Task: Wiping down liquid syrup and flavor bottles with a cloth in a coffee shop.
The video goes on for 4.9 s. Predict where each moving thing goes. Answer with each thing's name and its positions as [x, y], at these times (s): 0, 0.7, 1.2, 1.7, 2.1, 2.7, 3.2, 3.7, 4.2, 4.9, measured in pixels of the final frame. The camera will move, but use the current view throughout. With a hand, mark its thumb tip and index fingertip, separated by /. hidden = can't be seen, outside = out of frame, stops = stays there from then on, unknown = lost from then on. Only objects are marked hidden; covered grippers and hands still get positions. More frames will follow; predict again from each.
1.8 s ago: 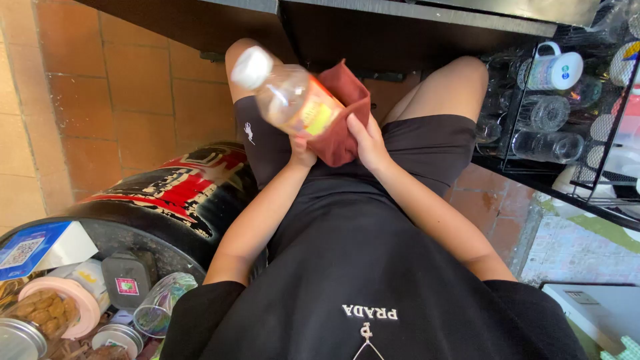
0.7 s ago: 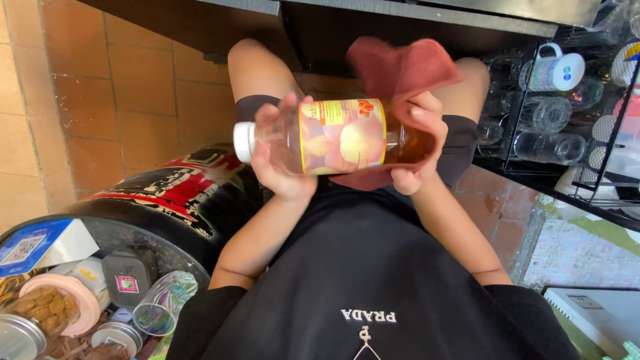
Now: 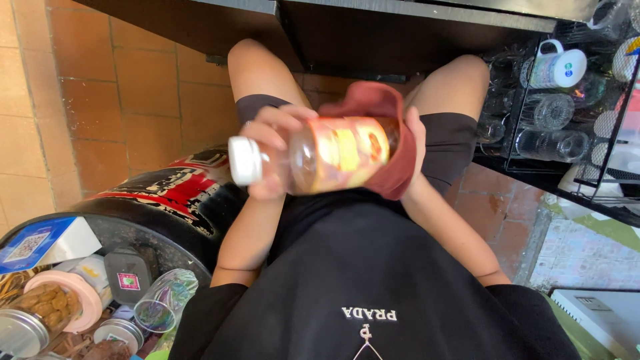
peach syrup bottle with white cap: [325, 155] [325, 148] [308, 151] [324, 130] [312, 143] [324, 147] [325, 149] [330, 153] [341, 168] [366, 152]
dark red cloth: [390, 135] [385, 111] [371, 137] [402, 104] [380, 159] [363, 180] [375, 157] [364, 176] [388, 139] [381, 127]
left hand: [275, 180]/[280, 139] [265, 175]/[261, 141] [267, 183]/[264, 145] [267, 130]/[273, 104] [269, 159]/[273, 125] [300, 143]/[313, 112] [303, 145]/[316, 117] [329, 160]/[339, 132] [332, 182]/[338, 153] [375, 175]/[357, 98]
right hand: [413, 108]/[361, 98] [370, 135]/[349, 119] [390, 117]/[356, 102] [381, 151]/[390, 113] [381, 117]/[344, 115] [346, 184]/[347, 112] [364, 167]/[390, 83] [364, 160]/[350, 112] [385, 145]/[398, 122] [367, 194]/[361, 123]

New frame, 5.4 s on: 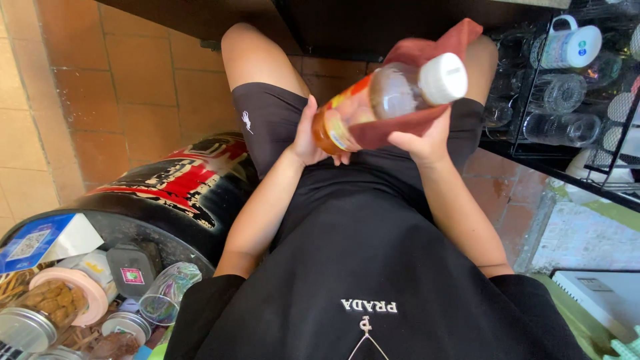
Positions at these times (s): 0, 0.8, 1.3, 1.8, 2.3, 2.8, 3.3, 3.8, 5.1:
peach syrup bottle with white cap: [375, 105] [379, 104] [380, 97] [347, 146] [335, 100] [345, 111] [330, 91] [338, 113] [336, 157]
dark red cloth: [415, 105] [408, 72] [383, 130] [390, 141] [410, 110] [413, 83] [437, 66] [372, 103] [331, 145]
left hand: [308, 104]/[355, 127] [322, 112]/[351, 98] [345, 153]/[337, 100] [327, 163]/[338, 88] [316, 135]/[272, 70] [340, 141]/[305, 67] [328, 126]/[276, 58] [365, 134]/[345, 78] [263, 111]/[294, 88]
right hand: [395, 137]/[426, 66] [434, 110]/[427, 23] [383, 143]/[389, 79] [383, 104]/[352, 108] [430, 94]/[394, 67] [438, 85]/[407, 56] [357, 130]/[423, 79] [402, 136]/[378, 91] [340, 143]/[329, 108]

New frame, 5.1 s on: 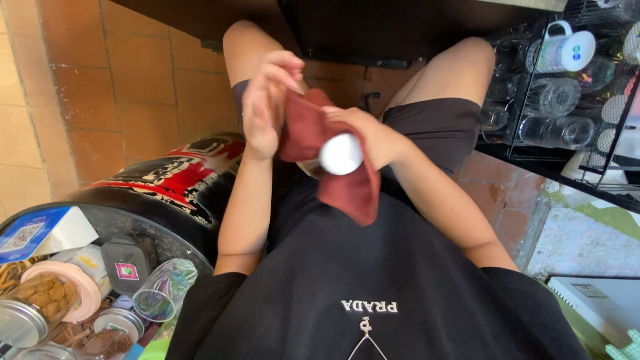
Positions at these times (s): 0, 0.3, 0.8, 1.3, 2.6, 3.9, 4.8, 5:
peach syrup bottle with white cap: [335, 157] [360, 128] [363, 88] [355, 79] [335, 109] [325, 123] outside outside
dark red cloth: [330, 145] [399, 80] [419, 68] [409, 102] [440, 95] [358, 108] [416, 97] [414, 86]
left hand: [266, 108]/[296, 87] [295, 120]/[330, 108] [360, 131]/[327, 77] [353, 131]/[323, 77] [256, 113]/[261, 96] [356, 128]/[338, 108] outside outside
right hand: [339, 143]/[328, 109] [370, 87]/[353, 72] [379, 88]/[406, 49] [340, 117]/[383, 61] [385, 70]/[368, 63] [324, 127]/[333, 73] [406, 69]/[400, 66] [387, 79]/[391, 80]

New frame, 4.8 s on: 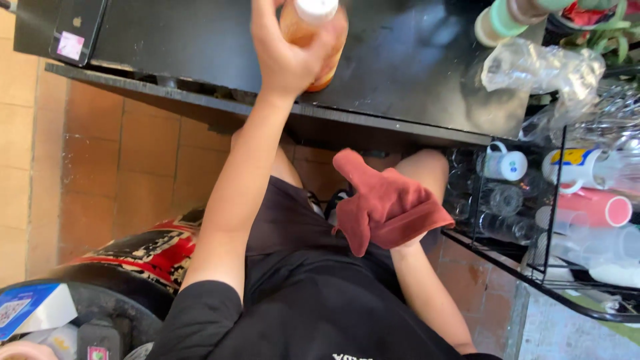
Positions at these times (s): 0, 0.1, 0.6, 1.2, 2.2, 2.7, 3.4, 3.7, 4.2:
peach syrup bottle with white cap: [315, 42] [313, 23] outside hidden hidden hidden hidden hidden hidden
dark red cloth: [385, 205] [384, 194] [391, 178] [398, 187] [395, 198] [392, 204] [362, 236] [344, 231] [330, 253]
red syrup bottle with green cap: hidden hidden hidden hidden hidden hidden [347, 204] [320, 221] [307, 250]
left hand: [338, 23]/outside [339, 48]/outside [344, 38]/[340, 11] outside unknown
right hand: [376, 185]/[372, 179] [362, 188]/[367, 187] [396, 166]/[382, 170] [373, 190]/[379, 181] [399, 187]/[395, 177] [415, 201]/[400, 190] [337, 223]/[360, 165] [308, 252]/[318, 205] [314, 274]/[304, 231]

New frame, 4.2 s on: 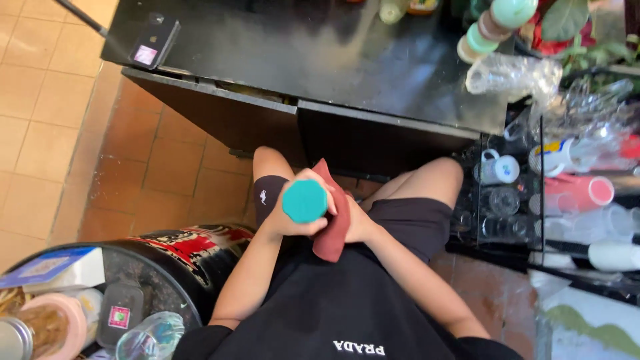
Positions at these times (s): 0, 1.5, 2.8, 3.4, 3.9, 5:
dark red cloth: [333, 218] [350, 174] [371, 130] [397, 147] [390, 126] [372, 159]
red syrup bottle with green cap: [312, 208] [320, 168] [353, 155] [357, 160] [339, 148] [341, 148]
left hand: [323, 223]/[324, 191] [334, 166]/[305, 134] [319, 176]/[317, 152] [308, 170]/[315, 149] [296, 160]/[312, 148] [301, 155]/[332, 153]
right hand: [318, 237]/[310, 198] [319, 195]/[335, 150] [362, 137]/[365, 124] [415, 160]/[402, 138] [376, 131]/[388, 101] [383, 146]/[375, 121]

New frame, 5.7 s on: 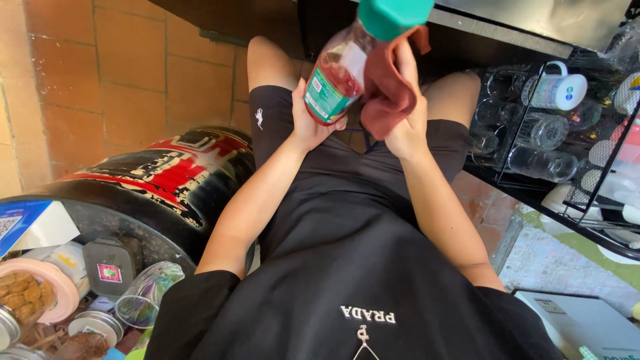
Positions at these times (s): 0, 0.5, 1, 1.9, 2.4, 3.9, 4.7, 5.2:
dark red cloth: [390, 88] [400, 71] [417, 84] [399, 106] [432, 78] [426, 107] [395, 106] [416, 86]
red syrup bottle with green cap: [350, 62] [380, 89] [387, 104] [362, 87] [366, 73] [381, 93] [372, 88] [380, 85]
left hand: [300, 77]/[340, 75] [314, 86]/[345, 78] [326, 106]/[344, 87] [344, 139]/[362, 98] [364, 123]/[359, 80] [362, 145]/[368, 88] [361, 135]/[364, 86] [371, 133]/[371, 95]
right hand: [369, 100]/[398, 55] [372, 100]/[406, 63] [416, 95]/[439, 69] [379, 142]/[382, 102] [505, 78]/[457, 40] [428, 95]/[437, 40] [389, 100]/[377, 84] [428, 83]/[428, 55]

